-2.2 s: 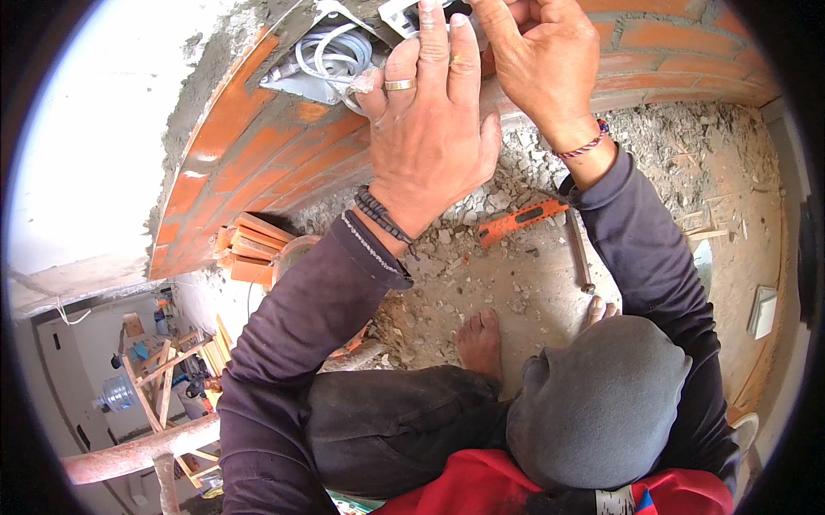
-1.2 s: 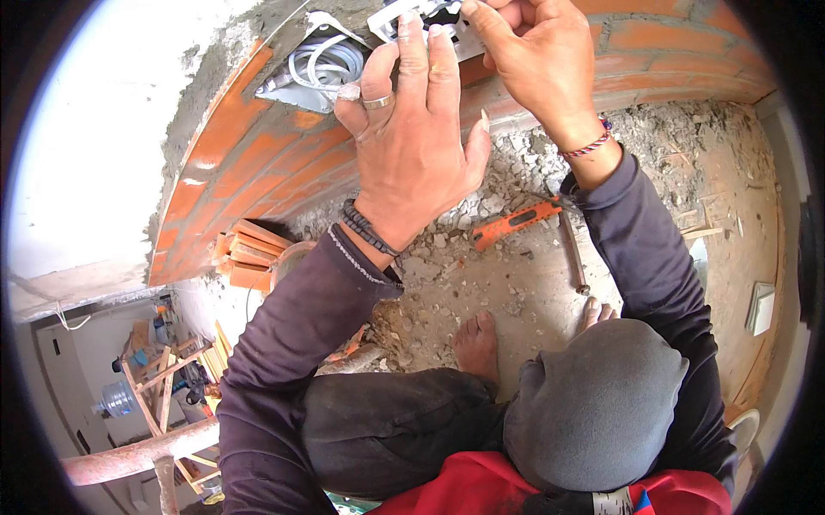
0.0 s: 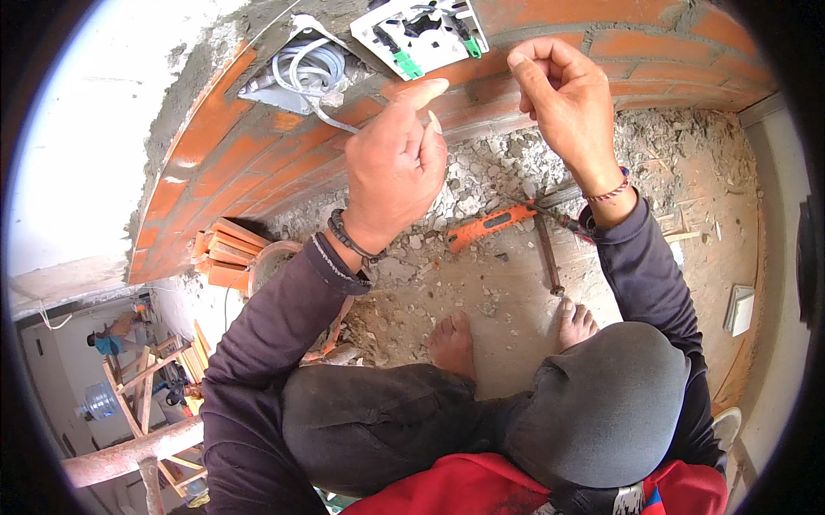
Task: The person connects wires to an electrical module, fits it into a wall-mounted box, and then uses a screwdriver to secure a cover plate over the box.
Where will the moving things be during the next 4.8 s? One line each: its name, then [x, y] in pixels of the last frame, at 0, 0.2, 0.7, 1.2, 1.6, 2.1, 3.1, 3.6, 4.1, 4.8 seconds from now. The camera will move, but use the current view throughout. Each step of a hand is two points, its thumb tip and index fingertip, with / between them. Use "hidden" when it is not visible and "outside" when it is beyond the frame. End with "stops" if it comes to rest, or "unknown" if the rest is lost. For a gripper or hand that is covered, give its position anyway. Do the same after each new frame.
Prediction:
white square cover plate: [741, 310] [741, 310] [741, 310] [741, 310] [741, 310] [743, 311] [445, 81] [421, 95] [462, 140] [538, 181]
left hand: [432, 134]/[436, 91] [458, 146]/[465, 100] [459, 150]/[441, 114] [448, 127]/[417, 88] [459, 193]/[449, 201] [516, 223]/[516, 206] [445, 68]/[517, 72] [438, 88]/[484, 102] [448, 104]/[505, 127] [499, 134]/[532, 155]
right hand: [512, 60]/[511, 64] [522, 96]/[519, 100] [475, 57]/[467, 66] [480, 67]/[473, 80] [682, 223]/[683, 219] [733, 325]/[754, 305] [482, 133]/[538, 23] [504, 97]/[518, 55] [534, 126]/[542, 88] [555, 124]/[552, 135]

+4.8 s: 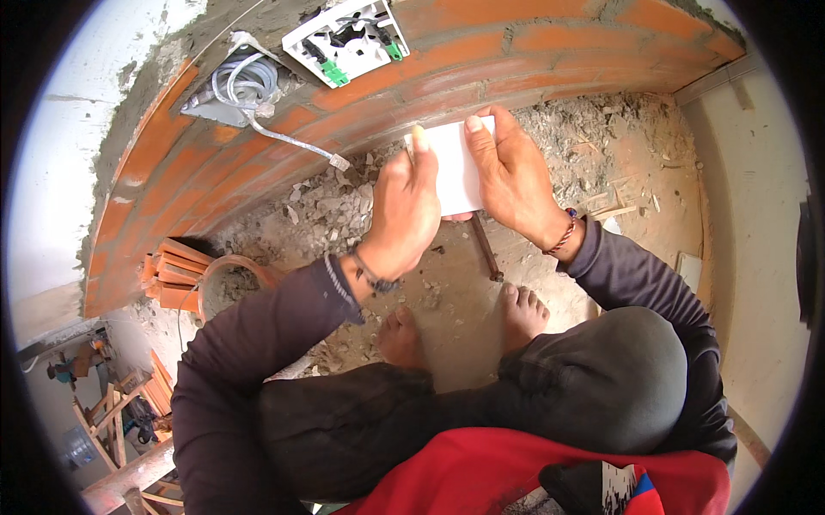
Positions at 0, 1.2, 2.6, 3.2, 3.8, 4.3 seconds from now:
white square cover plate: [452, 167] [451, 147] [343, 42] stops
left hand: [422, 131]/[457, 148] [415, 134]/[427, 141] [341, 72]/[339, 81] [338, 75]/[331, 84] [328, 81]/[315, 89] [315, 74]/[306, 83]
right hand: [476, 117]/[475, 128] [469, 105]/[473, 131] [394, 28]/[406, 4] [401, 37]/[408, 21] [403, 61]/[412, 53] [397, 53]/[411, 55]

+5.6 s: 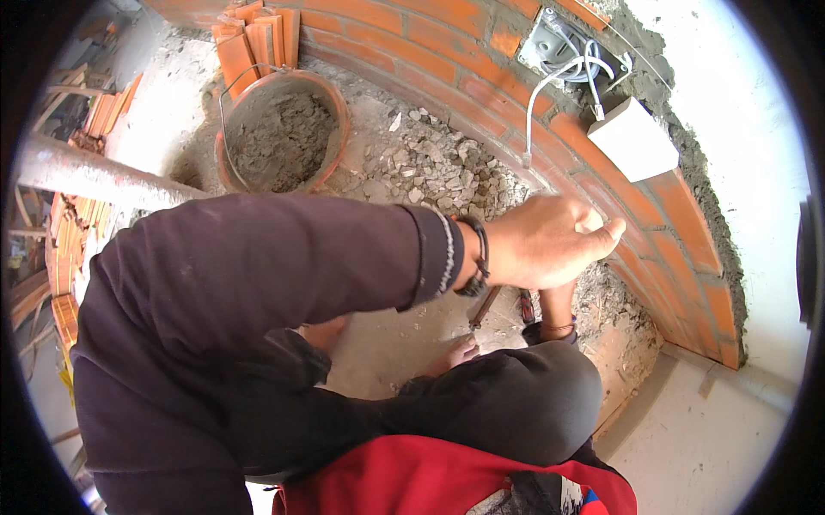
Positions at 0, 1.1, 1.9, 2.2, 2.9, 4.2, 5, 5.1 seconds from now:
left hand: [618, 233]/[584, 244] [584, 185]/[573, 191] [535, 62]/[533, 85] [535, 51]/[533, 63] [524, 50]/[523, 50] [538, 80]/[530, 48] [544, 93]/[524, 47] [545, 94]/[525, 47]
right hand: [554, 230]/[560, 209] [647, 185]/[647, 185] [583, 100]/[587, 105] [566, 90]/[576, 100] [537, 112]/[539, 108] [557, 93]/[570, 95] [541, 93]/[563, 89] [540, 92]/[562, 89]

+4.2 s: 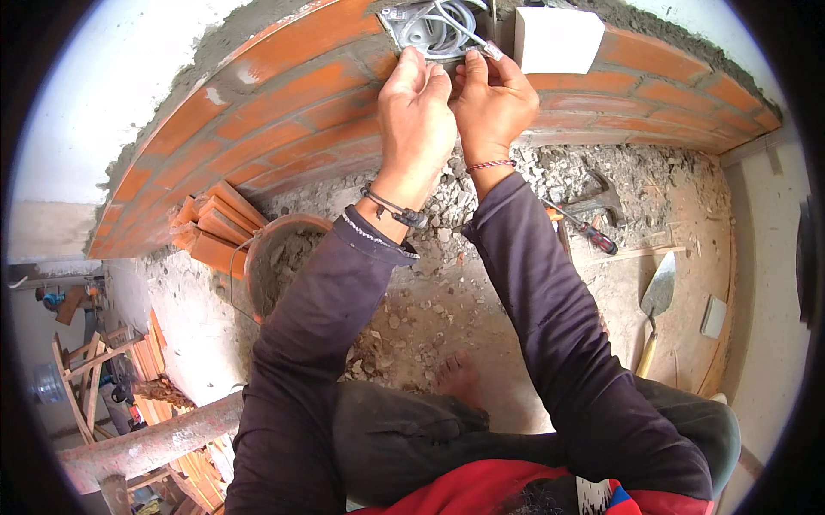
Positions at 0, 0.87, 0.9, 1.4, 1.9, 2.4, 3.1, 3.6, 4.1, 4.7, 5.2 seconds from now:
coiled grey network cable: [437, 30] [438, 29] [438, 29] [447, 27] [453, 21] [454, 21] [449, 21] [446, 27] stops
left hand: [444, 68]/[412, 47] [459, 74]/[408, 50] [461, 73]/[407, 50] [484, 74]/[407, 36] [498, 59]/[408, 23] [497, 46]/[410, 20] [485, 53]/[424, 23] [449, 76]/[406, 24] [455, 86]/[392, 40] [466, 84]/[405, 52] [476, 80]/[410, 42]
right hand: [468, 59]/[478, 50] [457, 73]/[468, 52] [456, 73]/[468, 52] [438, 84]/[466, 52] [430, 106]/[455, 64] [449, 84]/[464, 33] [454, 72]/[463, 35] [469, 72]/[473, 69] [470, 55]/[470, 69] [468, 54]/[475, 65] [479, 49]/[473, 53]

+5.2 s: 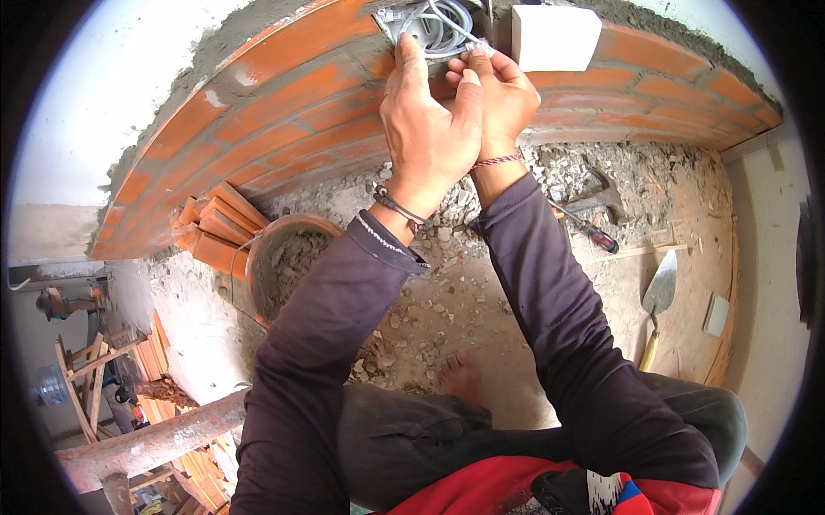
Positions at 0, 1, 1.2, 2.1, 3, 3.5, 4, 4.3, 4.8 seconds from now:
left hand: [474, 79]/[408, 42] [475, 76]/[408, 37] [481, 77]/[412, 35] [484, 84]/[416, 37] [492, 85]/[416, 33] [499, 87]/[416, 35] [503, 93]/[439, 44] [519, 102]/[479, 41] [541, 117]/[479, 51]
right hand: [477, 48]/[471, 51] [468, 56]/[483, 45] [465, 56]/[482, 37] [444, 71]/[465, 38] [438, 96]/[461, 52] [444, 106]/[464, 48] [458, 87]/[466, 40] [465, 87]/[473, 40] [464, 100]/[476, 42]

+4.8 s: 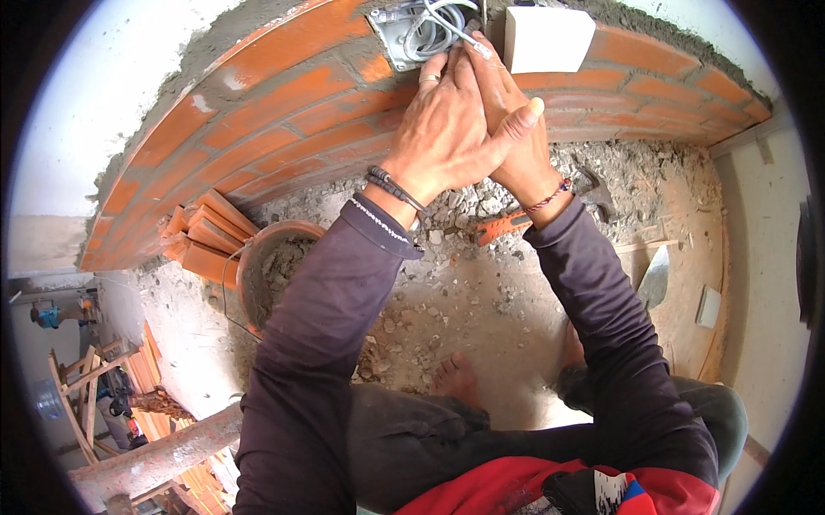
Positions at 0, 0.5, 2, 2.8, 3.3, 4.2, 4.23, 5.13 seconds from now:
left hand: [536, 119]/[471, 52] [534, 123]/[471, 53] [428, 52]/[407, 43] [406, 61]/[390, 48] [447, 66]/[402, 29] [489, 69]/[409, 26] [489, 69]/[409, 27] [458, 68]/[396, 35]
right hand: [457, 102]/[469, 43] [450, 104]/[465, 43] [436, 59]/[441, 53] [402, 52]/[407, 47] [401, 55]/[407, 46] [422, 52]/[422, 39] [430, 52]/[429, 37] [453, 74]/[439, 54]

